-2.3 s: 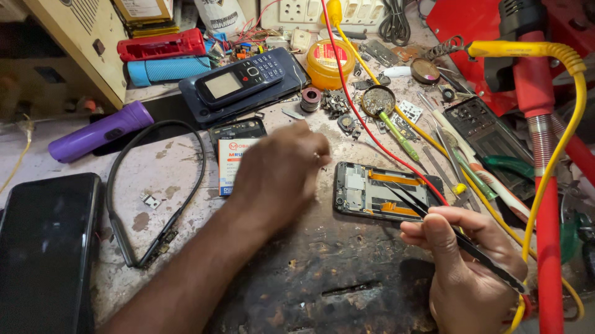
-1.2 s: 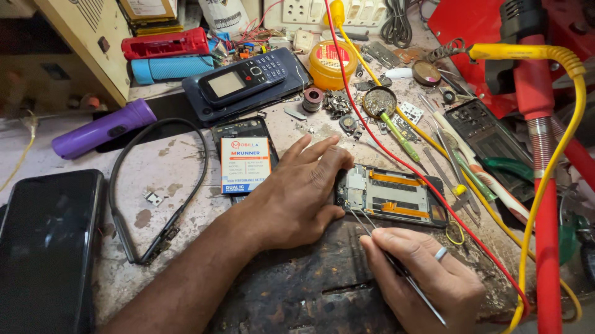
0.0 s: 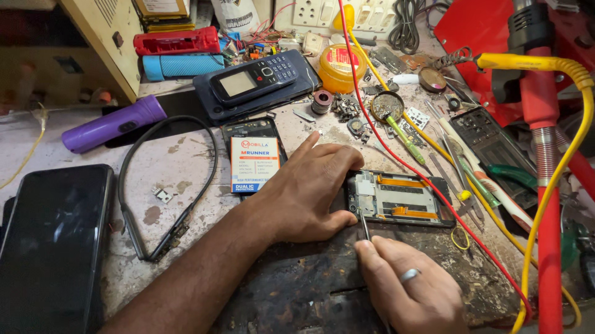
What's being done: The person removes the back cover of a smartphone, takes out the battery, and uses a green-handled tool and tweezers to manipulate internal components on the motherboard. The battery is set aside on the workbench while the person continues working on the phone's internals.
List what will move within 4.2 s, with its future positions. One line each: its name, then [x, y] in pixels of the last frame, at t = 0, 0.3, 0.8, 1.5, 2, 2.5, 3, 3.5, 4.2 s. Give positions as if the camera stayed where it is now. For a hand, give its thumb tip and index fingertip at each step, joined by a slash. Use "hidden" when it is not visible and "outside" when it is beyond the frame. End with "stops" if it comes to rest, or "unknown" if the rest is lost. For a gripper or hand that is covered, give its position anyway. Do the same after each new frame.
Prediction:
metal tweezers: [377, 276] [396, 278] [396, 278] [392, 264] [440, 276] [434, 277] [463, 273] [496, 246] [453, 207]
left hand: [352, 224]/[359, 165] [350, 224]/[359, 173] [351, 224]/[359, 172] [347, 226]/[354, 203] [349, 224]/[354, 196] [356, 229]/[359, 205] [379, 240]/[376, 239] [349, 199]/[345, 170] [354, 226]/[371, 149]
right hand: [371, 259]/[367, 242] [373, 258]/[383, 251] [375, 262]/[382, 250] [392, 271]/[383, 246] [423, 270]/[434, 264] [405, 262]/[425, 252] [428, 256]/[448, 244] [448, 236]/[464, 213] [407, 234]/[429, 189]

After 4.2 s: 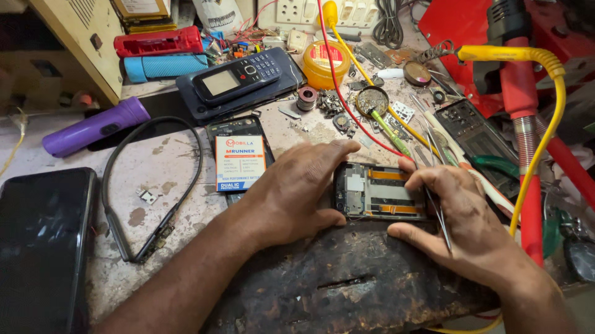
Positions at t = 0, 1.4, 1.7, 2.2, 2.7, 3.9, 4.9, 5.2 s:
left hand: [339, 224]/[353, 147] [340, 154]/[333, 130] [338, 153]/[335, 120] [307, 131]/[313, 122] [332, 156]/[327, 153] [338, 161]/[340, 144] [329, 160]/[330, 147] [330, 158]/[332, 141]
right hand: [392, 230]/[412, 184] [377, 223]/[419, 193] [377, 223]/[421, 198] [379, 219]/[419, 190] [378, 222]/[419, 191] [379, 221]/[428, 201] [381, 225]/[427, 200] [380, 225]/[424, 197]

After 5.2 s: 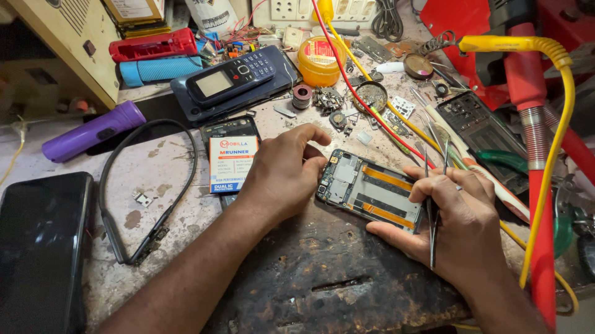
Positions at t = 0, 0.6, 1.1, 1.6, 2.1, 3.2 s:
opened smartphone with orange flex cables: [372, 192] [373, 191] [379, 187] [383, 187] [380, 188] [386, 185]
metal tweezers: [434, 207] [434, 207] [437, 209] [434, 211] [437, 210] [498, 178]
left hand: [324, 156]/[327, 139] [321, 160]/[322, 146] [347, 178]/[330, 141] [354, 173]/[336, 120] [336, 170]/[329, 135] [358, 190]/[346, 140]
right hand: [377, 225]/[421, 195] [378, 225]/[421, 198] [377, 222]/[425, 196] [376, 221]/[423, 200] [378, 222]/[426, 197] [466, 157]/[461, 129]

